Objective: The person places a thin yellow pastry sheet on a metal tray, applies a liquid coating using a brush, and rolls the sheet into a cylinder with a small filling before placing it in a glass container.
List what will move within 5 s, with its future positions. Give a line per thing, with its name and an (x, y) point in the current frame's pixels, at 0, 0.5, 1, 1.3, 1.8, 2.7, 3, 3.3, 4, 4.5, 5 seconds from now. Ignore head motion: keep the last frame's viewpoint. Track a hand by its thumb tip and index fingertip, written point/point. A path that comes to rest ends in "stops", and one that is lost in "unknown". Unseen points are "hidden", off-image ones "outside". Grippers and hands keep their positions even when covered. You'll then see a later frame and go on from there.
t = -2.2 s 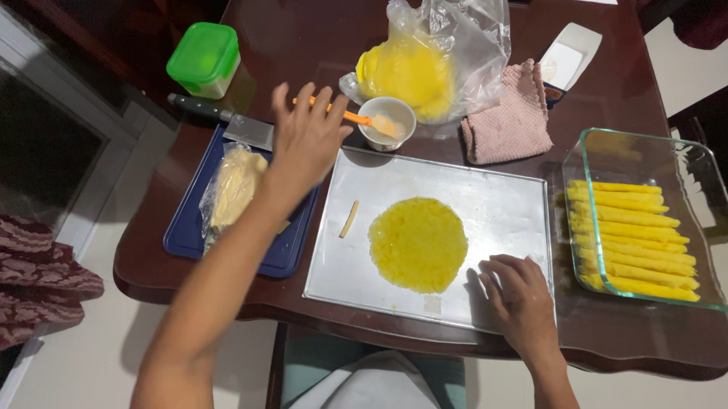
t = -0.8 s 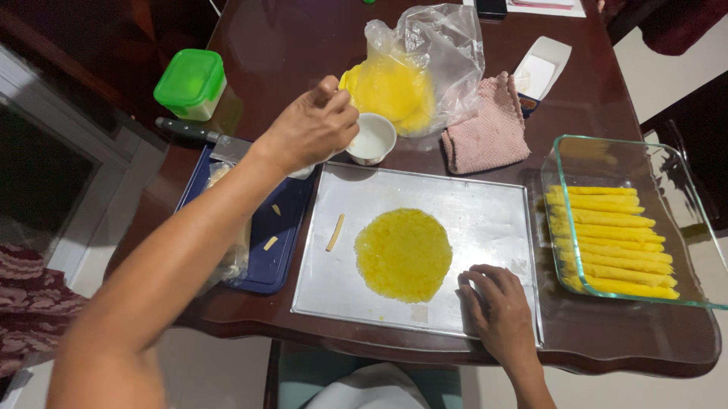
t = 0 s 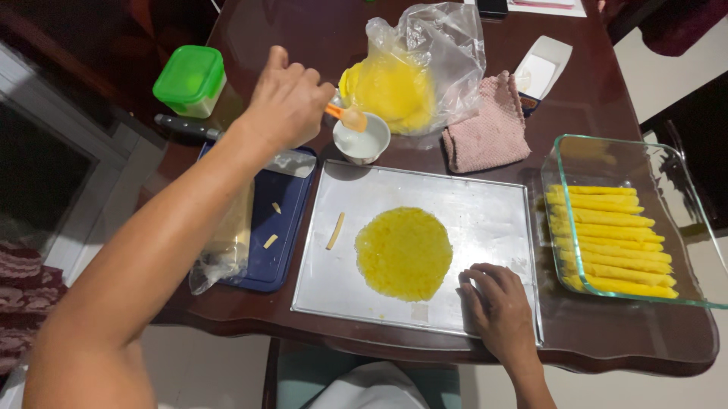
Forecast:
orange silicone pastry brush: (342, 114) (340, 139) (322, 151) (323, 148) (312, 151) (307, 115) (321, 137) (331, 138) (334, 137) (356, 138) (385, 217)
left hand: (315, 101)/(319, 100) (324, 114)/(320, 117) (300, 153)/(296, 157) (295, 159)/(302, 143) (282, 168)/(304, 142) (287, 121)/(287, 122) (301, 131)/(302, 135) (304, 132)/(301, 126) (317, 121)/(310, 126) (332, 143)/(320, 156) (355, 228)/(373, 210)
right hand: (466, 287)/(468, 274) (464, 286)/(466, 273) (463, 290)/(468, 273) (398, 211)/(405, 146) (355, 175)/(336, 100) (382, 171)/(396, 104) (412, 211)/(420, 152) (421, 250)/(427, 195) (450, 295)/(456, 252) (447, 306)/(453, 269) (414, 302)/(419, 267)

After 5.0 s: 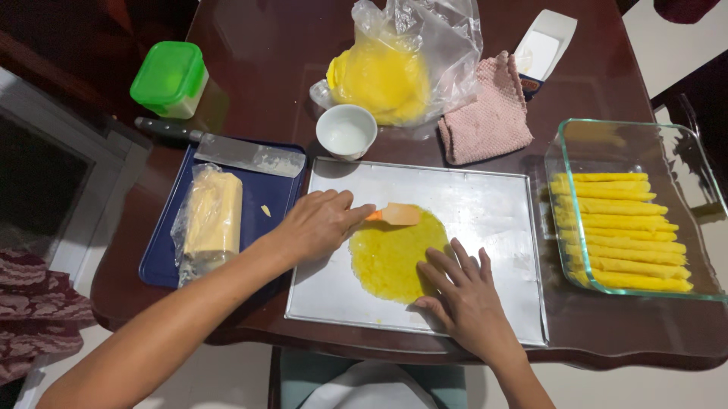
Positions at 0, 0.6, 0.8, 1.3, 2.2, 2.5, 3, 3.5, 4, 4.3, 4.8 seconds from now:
orange silicone pastry brush: (384, 214) (388, 211) (358, 218) (339, 232) (351, 238) (324, 173) (297, 82) (304, 84) (403, 215) (401, 221) (412, 237)
left hand: (354, 227)/(372, 207) (355, 222)/(370, 205) (325, 226)/(347, 209) (311, 243)/(326, 224) (325, 240)/(317, 251) (295, 185)/(294, 190) (320, 118)/(307, 116) (326, 119)/(313, 120) (371, 217)/(382, 212) (370, 227)/(378, 222) (375, 241)/(389, 234)
right hand: (418, 301)/(423, 264) (417, 300)/(424, 267) (415, 299)/(421, 266) (394, 290)/(407, 250) (396, 291)/(406, 248) (399, 290)/(408, 249) (456, 286)/(465, 247) (464, 284)/(474, 249) (455, 284)/(464, 250) (446, 290)/(450, 258) (447, 288)/(448, 262)

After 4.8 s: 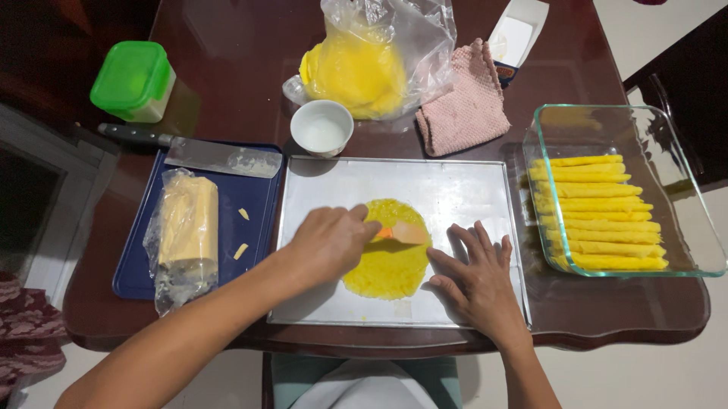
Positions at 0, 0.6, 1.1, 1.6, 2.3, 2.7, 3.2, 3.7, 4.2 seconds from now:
orange silicone pastry brush: (394, 233) (390, 254) (313, 135) (253, 77) (384, 221) (390, 251) (371, 280) (294, 127) (274, 76)
left hand: (356, 239)/(370, 232) (354, 253)/(365, 248) (288, 144)/(289, 147) (291, 111)/(283, 113) (344, 228)/(361, 217) (350, 253)/(369, 246) (325, 285)/(354, 269) (269, 129)/(268, 138) (299, 116)/(282, 117)
right hand: (430, 282)/(431, 256) (433, 282)/(431, 260) (435, 283)/(433, 259) (434, 280)/(435, 254) (443, 265)/(443, 241) (444, 274)/(431, 250) (435, 275)/(427, 256) (442, 278)/(436, 251) (438, 272)/(436, 248)

